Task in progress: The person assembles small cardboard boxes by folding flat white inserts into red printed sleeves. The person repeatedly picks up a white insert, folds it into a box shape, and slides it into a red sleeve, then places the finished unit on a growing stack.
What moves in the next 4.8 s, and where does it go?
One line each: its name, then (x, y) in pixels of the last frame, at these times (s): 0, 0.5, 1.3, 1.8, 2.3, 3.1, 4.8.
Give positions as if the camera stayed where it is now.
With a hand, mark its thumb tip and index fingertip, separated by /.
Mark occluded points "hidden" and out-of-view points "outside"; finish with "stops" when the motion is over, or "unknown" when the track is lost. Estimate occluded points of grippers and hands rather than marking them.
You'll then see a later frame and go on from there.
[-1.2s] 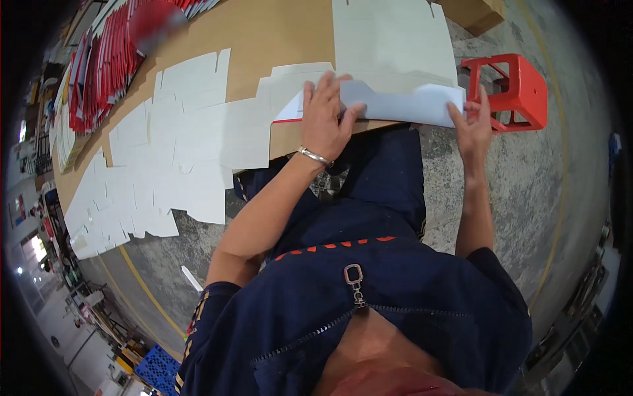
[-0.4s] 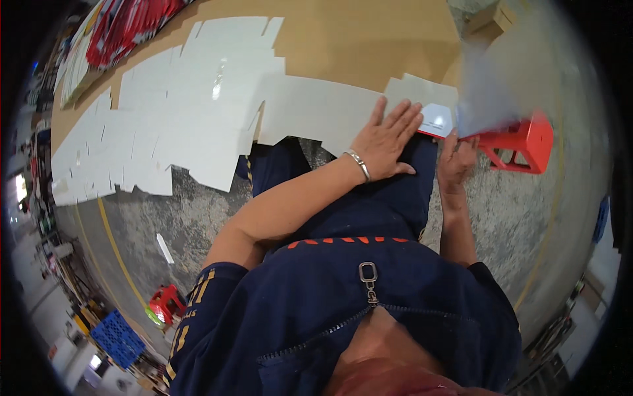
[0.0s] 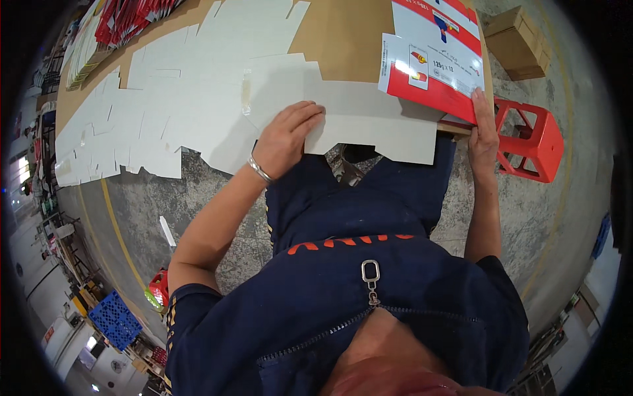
red and white printed carton blank: (401, 84) (409, 78) (414, 78) (436, 76) (439, 77) (434, 84) hidden
red and white printed carton blank: (213, 87) (213, 87) (213, 87) (213, 87) (213, 87) (213, 87) (267, 68)
left hand: (301, 133)/(325, 114) (346, 97)/(345, 76) (306, 77)/(268, 62) (350, 97)/(367, 64) (374, 109)/(387, 76) (383, 101)/(382, 59) (280, 168)/(272, 139)
right hand: (482, 120)/(475, 92) (461, 130)/(460, 98) unknown

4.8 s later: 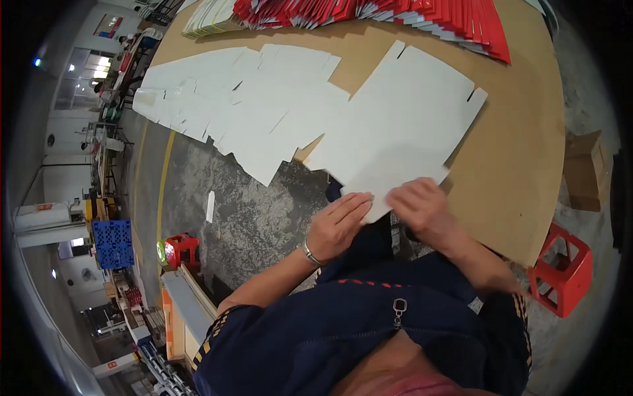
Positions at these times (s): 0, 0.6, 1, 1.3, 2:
red and white printed carton blank: (386, 134) (472, 201) (482, 200) (492, 193) (466, 189)
left hand: (363, 227)/(370, 202) (402, 200)/(421, 185) (443, 215)/(455, 208) (472, 211)/(479, 191) (453, 267)/(481, 221)
right hand: (395, 215)/(382, 200) (516, 281)/(515, 276) (519, 268)/(543, 261) (528, 258)/(548, 262) (516, 242)/(525, 220)

